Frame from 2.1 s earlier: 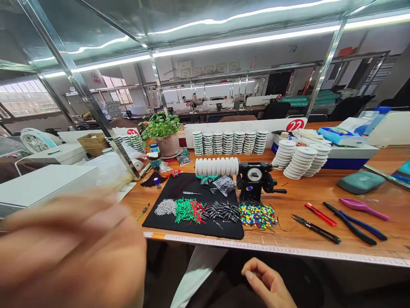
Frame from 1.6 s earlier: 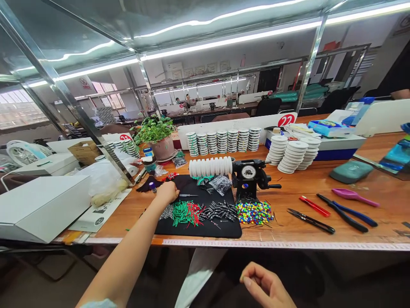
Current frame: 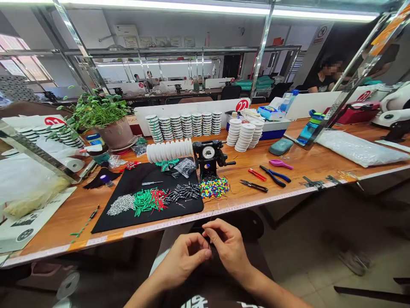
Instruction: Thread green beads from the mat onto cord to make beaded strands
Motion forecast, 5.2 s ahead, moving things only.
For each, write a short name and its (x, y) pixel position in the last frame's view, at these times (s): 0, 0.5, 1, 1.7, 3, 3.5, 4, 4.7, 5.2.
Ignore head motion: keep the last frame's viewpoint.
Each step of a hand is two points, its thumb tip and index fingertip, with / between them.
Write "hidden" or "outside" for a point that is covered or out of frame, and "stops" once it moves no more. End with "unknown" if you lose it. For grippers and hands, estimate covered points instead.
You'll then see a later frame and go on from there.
red lighter: (258, 175) (258, 175) (258, 175) (231, 206) (211, 242) (231, 205) (250, 170) stops
short dark cord: (209, 243) (204, 236) (189, 225) (186, 225) (196, 235) (196, 234) (183, 238) (193, 233) (195, 234)
left hand: (214, 251)/(209, 254) (206, 239)/(205, 242) (199, 227)/(198, 225) (200, 226)/(199, 223) (208, 236)/(209, 236) (207, 235)/(208, 236) (207, 242)/(212, 242) (203, 231)/(201, 233) (205, 233)/(200, 230)
right hand: (207, 228)/(203, 229) (209, 234)/(209, 242) (264, 165)/(263, 166) (224, 201)/(223, 208) (211, 230)/(211, 250) (232, 197)/(228, 205) (225, 192)/(219, 193) (216, 236)/(216, 244) (214, 239)/(213, 245)

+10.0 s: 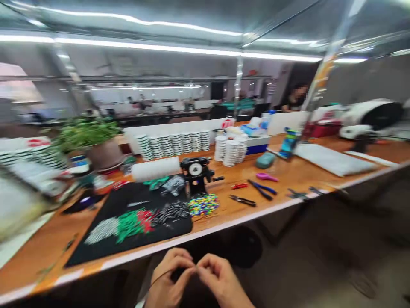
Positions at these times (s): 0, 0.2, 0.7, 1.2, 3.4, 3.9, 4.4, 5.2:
short dark cord: (168, 273) (167, 279) (180, 270) (179, 273) hidden hidden (189, 260) (188, 267)
small yellow-green bead: hidden hidden hidden hidden hidden hidden (189, 252) (189, 262)
left hand: (193, 269)/(192, 278) (196, 269)/(196, 276) (206, 274)/(202, 283) (200, 280)/(199, 283) (138, 247)/(139, 250) (141, 230)/(140, 238) (189, 269)/(186, 280) (187, 266)/(188, 272)
right hand: (192, 267)/(195, 278) (196, 273)/(194, 282) (201, 277)/(208, 295) (199, 282)/(207, 297) unknown

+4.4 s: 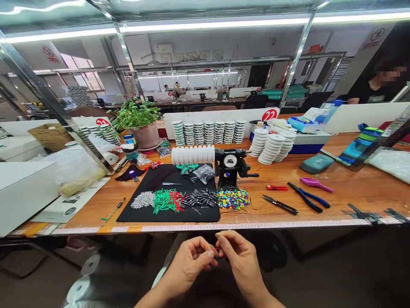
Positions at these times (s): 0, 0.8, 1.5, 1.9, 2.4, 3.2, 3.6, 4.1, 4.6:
short dark cord: (217, 242) (214, 248) (211, 245) (214, 243) (217, 241) (198, 247) (174, 228) (184, 225) (213, 225)
small yellow-green bead: (217, 235) (216, 244) hidden hidden hidden hidden hidden hidden hidden
small black and silver connector: hidden hidden hidden hidden hidden hidden hidden (210, 215) (216, 228)
left hand: (218, 251)/(211, 258) (214, 247)/(213, 252) (213, 246)/(212, 253) (216, 253)/(216, 258) (215, 255)/(216, 257) (204, 247)/(199, 256) (176, 232)/(174, 237) (188, 226)/(187, 226) (213, 219)/(212, 221)
right hand: (218, 237)/(214, 240) (218, 248)/(216, 257) (212, 251)/(214, 263) (212, 243)/(213, 254) (212, 245)/(208, 251) (202, 238)/(201, 243) (204, 198)/(204, 203) (216, 216)/(208, 213) (218, 232)/(212, 237)

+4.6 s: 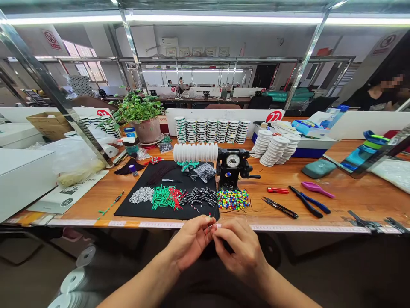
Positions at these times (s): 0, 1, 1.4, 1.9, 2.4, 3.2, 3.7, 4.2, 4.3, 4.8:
short dark cord: (213, 224) (214, 221) (215, 225) (216, 224) (210, 219) (211, 208) (210, 220) (210, 209) (210, 209) (212, 213)
small black and silver connector: (217, 228) (214, 219) (216, 227) (217, 225) hidden hidden (211, 221) (212, 217) (212, 217) (214, 213)
right hand: (218, 232)/(212, 237) (223, 218)/(215, 215) (222, 220)/(213, 215) (221, 218)/(213, 215) (222, 228)/(209, 223) (209, 200)/(209, 202) (214, 221)/(210, 225) (204, 205)/(208, 210) (204, 205)/(207, 209) (216, 208)/(217, 211)

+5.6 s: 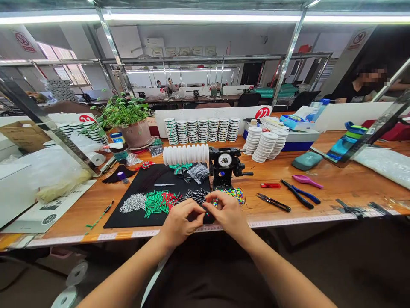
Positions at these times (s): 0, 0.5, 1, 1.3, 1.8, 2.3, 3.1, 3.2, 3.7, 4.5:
short dark cord: (205, 210) (208, 225) (208, 215) (208, 218) (208, 222) (206, 215) (207, 225) (207, 223) (207, 214) (205, 228)
left hand: (202, 214)/(204, 219) (205, 223)/(206, 228) (202, 219)/(207, 221) (204, 218)/(204, 223) (206, 223)/(206, 226) (204, 224)/(208, 226) (204, 225)/(205, 228) (202, 225)/(205, 228) (202, 220)/(202, 225) (202, 226)/(204, 232)
right hand: (205, 204)/(206, 206) (211, 232)/(204, 233) (200, 207)/(203, 213) (211, 210)/(213, 212) (207, 228)/(209, 225) (208, 214)/(206, 219) (212, 230)/(206, 231) (211, 222)/(205, 225) (213, 208)/(212, 212) (211, 226)/(203, 229)

